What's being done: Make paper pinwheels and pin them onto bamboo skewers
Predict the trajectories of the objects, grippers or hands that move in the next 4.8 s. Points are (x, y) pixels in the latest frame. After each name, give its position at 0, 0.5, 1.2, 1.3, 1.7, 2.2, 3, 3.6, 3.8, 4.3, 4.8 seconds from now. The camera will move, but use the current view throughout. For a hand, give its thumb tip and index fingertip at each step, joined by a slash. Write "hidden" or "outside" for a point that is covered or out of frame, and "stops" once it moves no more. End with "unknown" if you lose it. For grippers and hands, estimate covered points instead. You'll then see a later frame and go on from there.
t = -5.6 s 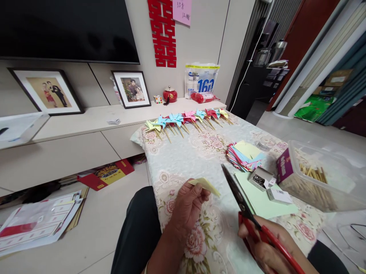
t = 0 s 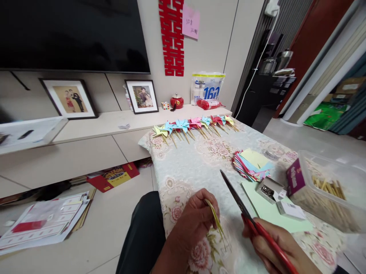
red-handled scissors: (252, 222) (186, 173) stops
yellow paper square: (214, 215) (216, 230) (230, 184) (231, 178) (230, 182) (231, 184) (231, 183) (232, 184) (232, 185) (229, 189) (229, 195)
left hand: (220, 215)/(213, 208) (231, 248)/(219, 234) (230, 182)/(224, 178) (230, 175)/(224, 172) (228, 179)/(224, 176) (224, 174)/(227, 177) (234, 187)/(231, 183) (219, 171)/(231, 181) (225, 176)/(230, 184) (234, 184)/(235, 182) (236, 186)/(235, 185)
right hand: (245, 234)/(245, 247) (192, 180)/(192, 178) (241, 176)/(229, 175) (241, 174)/(231, 172) (236, 179)/(229, 174) (237, 180)/(229, 172) (235, 178)/(233, 180) (235, 180)/(236, 187) (234, 181)/(236, 188) (233, 185)/(234, 190) (230, 190)/(232, 192)

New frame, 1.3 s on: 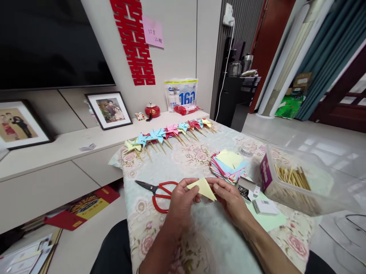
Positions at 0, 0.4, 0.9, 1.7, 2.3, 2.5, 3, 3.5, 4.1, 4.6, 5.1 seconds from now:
yellow paper square: (204, 188) (204, 192) (203, 195) (204, 194) (205, 195) (204, 197) (201, 202) (201, 210) (198, 205) (195, 197) (202, 195)
left hand: (201, 186)/(197, 182) (201, 190)/(199, 186) (196, 186)/(201, 187) (206, 199)/(205, 194) (191, 183)/(205, 191) (197, 188)/(202, 196) (204, 196)/(208, 192) (205, 199)/(208, 195) (200, 194)/(199, 195) (198, 189)/(197, 189) (199, 190)/(202, 185)
right hand: (211, 183)/(204, 181) (208, 189)/(203, 183) (207, 190)/(202, 181) (207, 187)/(207, 189) (207, 190)/(211, 196) (206, 192)/(210, 198) (205, 197)/(208, 201) (202, 203)/(207, 203) (206, 191)/(205, 200) (200, 214)/(197, 185) (206, 193)/(206, 182)

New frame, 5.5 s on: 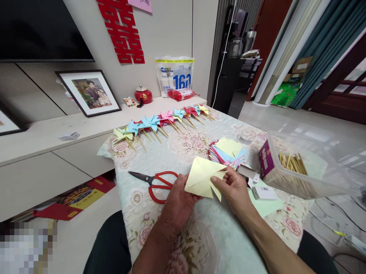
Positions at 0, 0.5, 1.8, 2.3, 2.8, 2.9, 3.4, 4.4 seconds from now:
yellow paper square: (205, 177) (202, 177) (203, 180) (207, 181) (210, 198) (209, 200) (201, 188) (198, 182)
left hand: (184, 172)/(198, 174) (208, 180)/(208, 172) (206, 182)/(204, 172) (182, 169)/(202, 179) (206, 191)/(212, 190) (208, 195)/(212, 190) (204, 185)/(204, 178) (199, 179)/(199, 173)
right hand: (211, 177)/(212, 170) (209, 179)/(210, 170) (209, 178)/(211, 166) (213, 178)/(214, 165) (214, 189)/(209, 174) (213, 192)/(207, 175) (213, 183)/(209, 165) (209, 187)/(208, 164)

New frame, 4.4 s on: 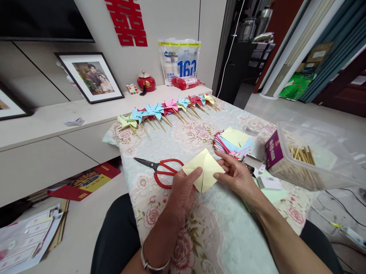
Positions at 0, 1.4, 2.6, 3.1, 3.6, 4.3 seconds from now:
left hand: (205, 167)/(204, 161) (203, 168)/(200, 161) (199, 167)/(196, 159) (201, 168)/(198, 163) (203, 168)/(201, 165) (208, 169)/(207, 165)
right hand: (214, 174)/(214, 152) (208, 180)/(202, 182) (210, 180)/(202, 179) (207, 183)/(202, 186) (209, 181)/(206, 186) (213, 173)/(213, 178)

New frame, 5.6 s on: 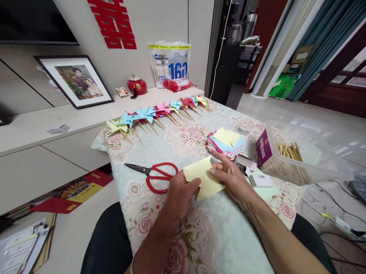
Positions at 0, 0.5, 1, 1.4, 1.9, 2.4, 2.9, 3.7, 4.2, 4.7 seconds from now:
yellow paper square: (204, 177) (205, 179) (205, 179) (205, 178) (203, 178) (202, 179) (190, 172) (197, 174) (198, 177) (198, 178)
left hand: (206, 178)/(203, 169) (206, 179)/(202, 170) (206, 181)/(202, 171) (207, 178)/(205, 168) (207, 177)/(205, 169) (206, 177)/(205, 168) (193, 171)/(193, 164) (199, 179)/(198, 171) (202, 181)/(202, 172) (205, 180)/(204, 171)
right hand: (210, 169)/(211, 151) (209, 168)/(212, 152) (205, 177)/(210, 153) (205, 175)/(211, 152) (203, 178)/(208, 153) (203, 175)/(204, 156) (206, 176)/(201, 177) (200, 184)/(206, 187) (202, 183)/(206, 185) (203, 184)/(205, 184)

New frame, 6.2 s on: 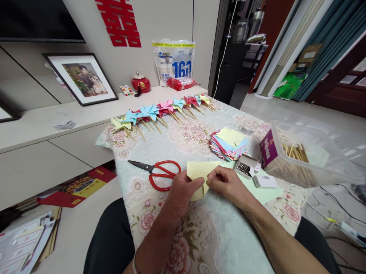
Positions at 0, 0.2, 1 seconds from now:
left hand: (208, 178)/(207, 171) (207, 179)/(207, 172) (201, 189)/(205, 189)
right hand: (208, 182)/(210, 183) (205, 182)/(210, 184) (214, 182)/(204, 158)

